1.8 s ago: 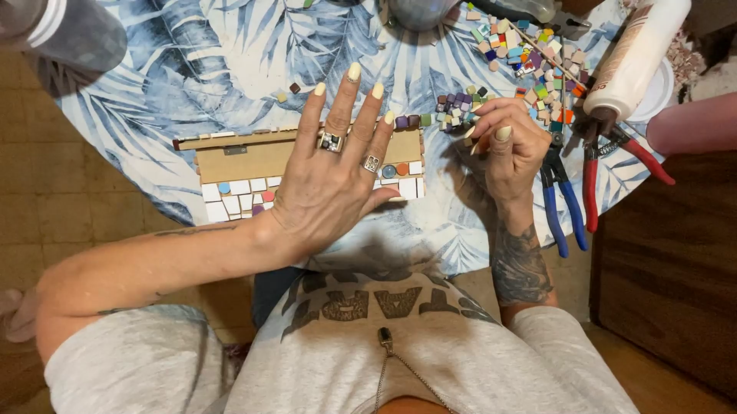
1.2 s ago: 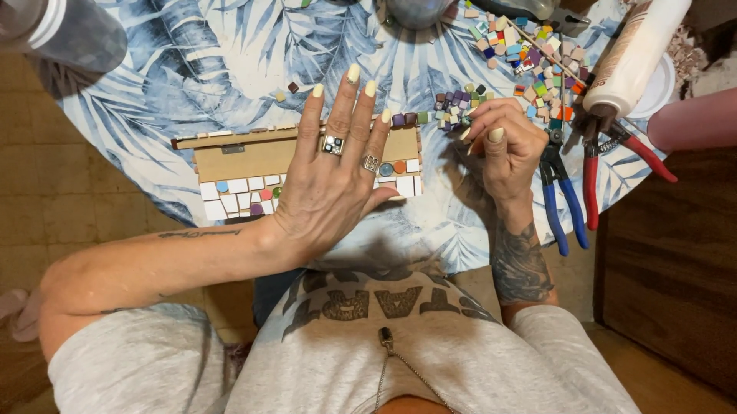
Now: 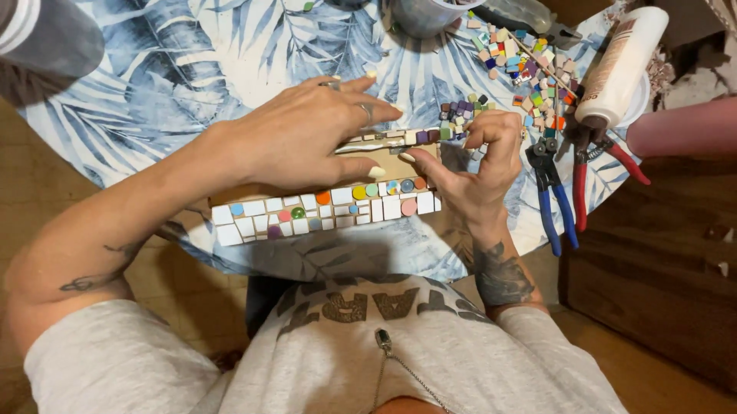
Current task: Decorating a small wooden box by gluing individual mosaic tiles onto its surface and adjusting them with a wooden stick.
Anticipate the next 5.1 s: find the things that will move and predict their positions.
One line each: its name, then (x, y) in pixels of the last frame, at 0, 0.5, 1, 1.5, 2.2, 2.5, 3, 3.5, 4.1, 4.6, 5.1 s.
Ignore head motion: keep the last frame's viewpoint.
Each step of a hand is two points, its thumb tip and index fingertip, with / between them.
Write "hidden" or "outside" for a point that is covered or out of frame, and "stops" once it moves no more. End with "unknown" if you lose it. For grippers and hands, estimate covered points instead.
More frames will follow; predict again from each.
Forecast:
small olive green square tile: hidden hidden hidden hidden hidden hidden (498, 134) (406, 149) (393, 147) (393, 147) (399, 147)
left hand: (376, 169)/(398, 113) (373, 176)/(397, 122) (373, 176)/(397, 122) (327, 223)/(333, 139) (250, 227)/(225, 196) (281, 233)/(270, 201) (354, 226)/(357, 193) (354, 216)/(354, 184) (352, 215)/(348, 185) (371, 218)/(364, 174) (392, 204)/(379, 146)
right hand: (410, 150)/(471, 148) (409, 144)/(463, 146) (408, 142)/(462, 146) (530, 141)/(517, 130) (514, 168)/(513, 159) (492, 164)/(505, 165) (497, 143)/(505, 129) (407, 163)/(416, 148) (389, 155)/(396, 135) (392, 152)/(396, 138) (399, 156)/(402, 140)

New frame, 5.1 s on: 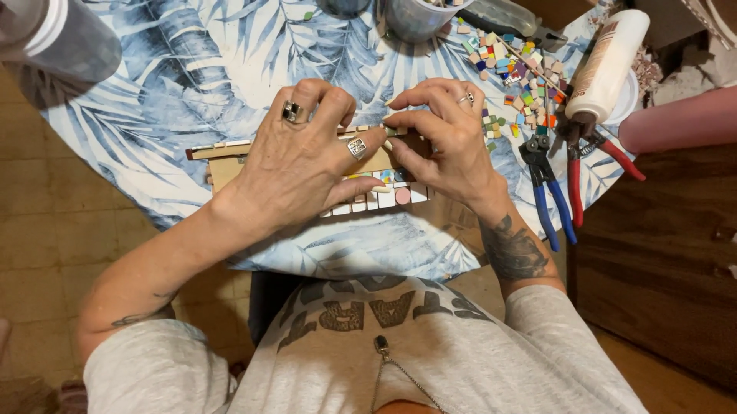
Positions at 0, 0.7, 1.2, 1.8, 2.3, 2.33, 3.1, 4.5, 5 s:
long thin wooden stick: (532, 64) (532, 64) (532, 64) (532, 64) (553, 41) (552, 38) (608, 80) (444, 73) (439, 69)
left hand: (384, 186)/(369, 127) (392, 182)/(377, 126) (388, 183)/(379, 127) (389, 187)/(379, 132) (392, 186)/(380, 135) (392, 186)/(380, 135) (384, 185)/(383, 132) (387, 189)/(375, 133) (390, 193)/(377, 135)
right hand: (390, 139)/(392, 123) (394, 137)/(393, 124) (407, 152)/(417, 104) (537, 76)/(558, 64) (561, 60)/(570, 44) (559, 59)/(567, 46) (638, 50)/(661, 52) (419, 104)/(415, 108) (414, 98)/(417, 100)

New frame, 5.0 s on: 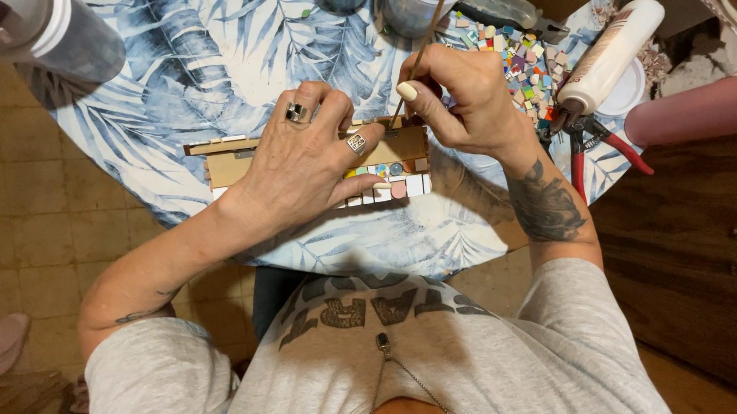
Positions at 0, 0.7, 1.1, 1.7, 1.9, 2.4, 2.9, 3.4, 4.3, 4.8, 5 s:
long thin wooden stick: (421, 52) (416, 46) (438, 47) (565, 54) (548, 49) (542, 46) (544, 47) (540, 45) (543, 46) (549, 48) (564, 54)
left hand: (384, 184)/(370, 125) (380, 180)/(371, 121) (381, 181)/(374, 121) (376, 145)/(372, 106) (376, 145)/(377, 112) (383, 132)/(376, 117) (389, 119)/(374, 115) (386, 116)/(376, 119) (387, 126)/(376, 117) (382, 139)/(371, 108) (342, 137)/(343, 114)
right hand: (404, 85)/(408, 88) (400, 76)/(412, 79) (425, 59)/(428, 68) (530, 107)/(509, 105) (526, 107)/(505, 109) (517, 109)/(494, 114) (518, 108)/(495, 115) (516, 109)/(495, 115) (517, 111)/(495, 115) (524, 109)/(496, 114) (536, 111)/(506, 110)

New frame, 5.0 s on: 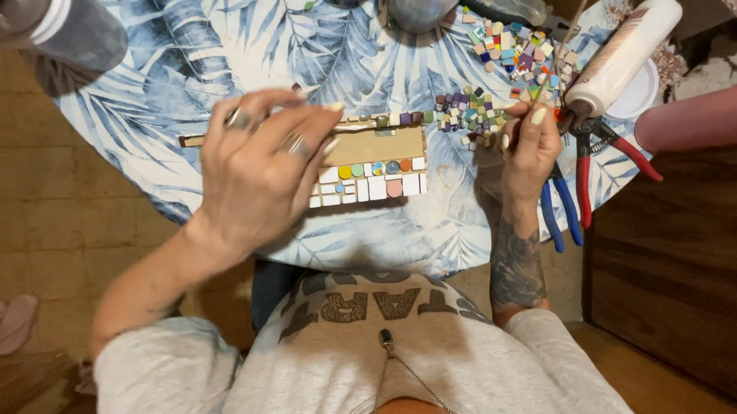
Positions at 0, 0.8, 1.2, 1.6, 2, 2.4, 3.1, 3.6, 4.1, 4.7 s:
long thin wooden stick: (558, 58) (591, 221) (558, 245) (493, 240) (485, 240) stops
left hand: (335, 135)/(336, 111) (376, 300)/(349, 259) (367, 268)/(364, 263) (337, 311)/(283, 295) (337, 306)/(285, 286) (331, 298)/(285, 282) (332, 293)/(286, 280) stops
right hand: (539, 114)/(509, 111) (537, 227)/(527, 218) (477, 251)/(444, 248) (428, 181)/(438, 179) (413, 177)/(420, 177) (413, 172)/(418, 173) (413, 173)/(420, 174) stops

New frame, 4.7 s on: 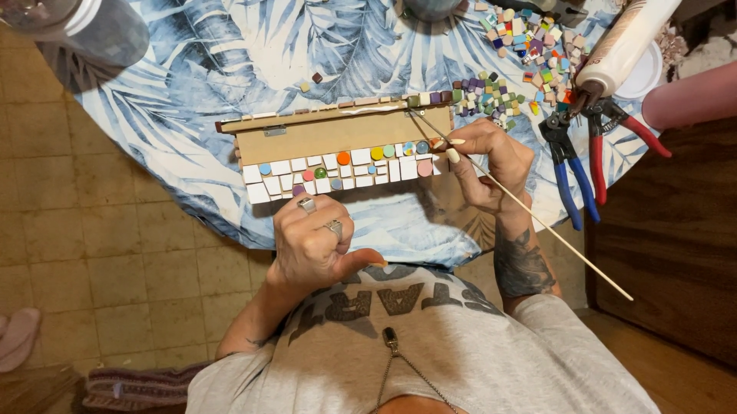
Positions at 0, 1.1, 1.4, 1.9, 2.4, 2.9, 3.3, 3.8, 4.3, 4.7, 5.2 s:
long thin wooden stick: (522, 205) (596, 203) (590, 116) (447, 135) (447, 135) (447, 135) (447, 135) (447, 135) (545, 158) (607, 96) (550, 72)
left hand: (383, 261)/(331, 257) (412, 221)/(397, 215) (410, 169)/(403, 133) (440, 241)/(428, 178) (442, 245)/(407, 201) (443, 248)/(407, 201) (445, 246)/(409, 201) (392, 121)/(416, 77) (394, 114)/(417, 82) (385, 120)/(413, 84) (381, 124)/(412, 85)
right hand: (448, 150)/(454, 151) (489, 217)/(485, 212) (553, 141)/(524, 155) (522, 142)/(512, 129) (476, 137)/(465, 119) (469, 139)/(459, 118) (461, 137)/(460, 118) (452, 179)/(466, 178) (522, 184)/(522, 181) (464, 114)/(460, 104) (443, 104)/(438, 92)

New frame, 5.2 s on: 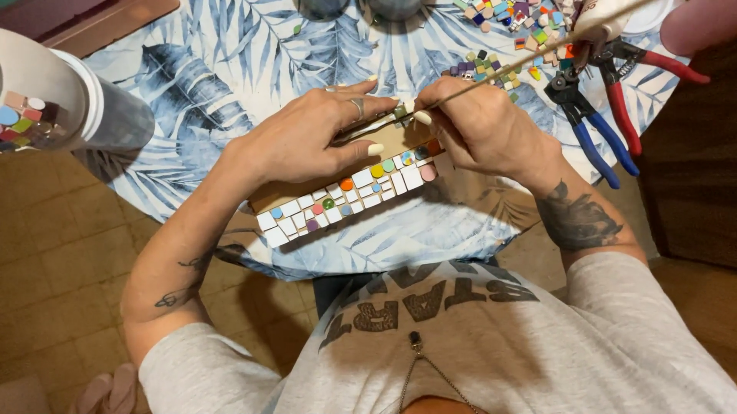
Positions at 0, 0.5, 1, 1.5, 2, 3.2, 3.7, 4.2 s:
wooden box with mosaic tiles: (346, 169) (344, 170) (343, 169) (344, 169) (342, 168) (361, 169) (344, 167) (343, 161)
long thin wooden stick: (524, 61) (447, 54) (498, 64) (544, 63) (554, 68) (473, 105) (426, 106) (426, 106)
left hand: (372, 149)/(395, 102) (367, 154)/(399, 101) (367, 154)/(395, 102) (364, 151)/(395, 102) (365, 152)/(394, 102) (329, 142)/(323, 146) (293, 266)/(287, 239) (289, 240)/(291, 218)
right hand: (429, 113)/(421, 103) (414, 106)/(412, 95) (435, 106)/(432, 102) (432, 108)/(432, 101) (426, 113)/(424, 104) (488, 142)/(507, 150) (424, 108)/(419, 80) (407, 107)/(397, 87)

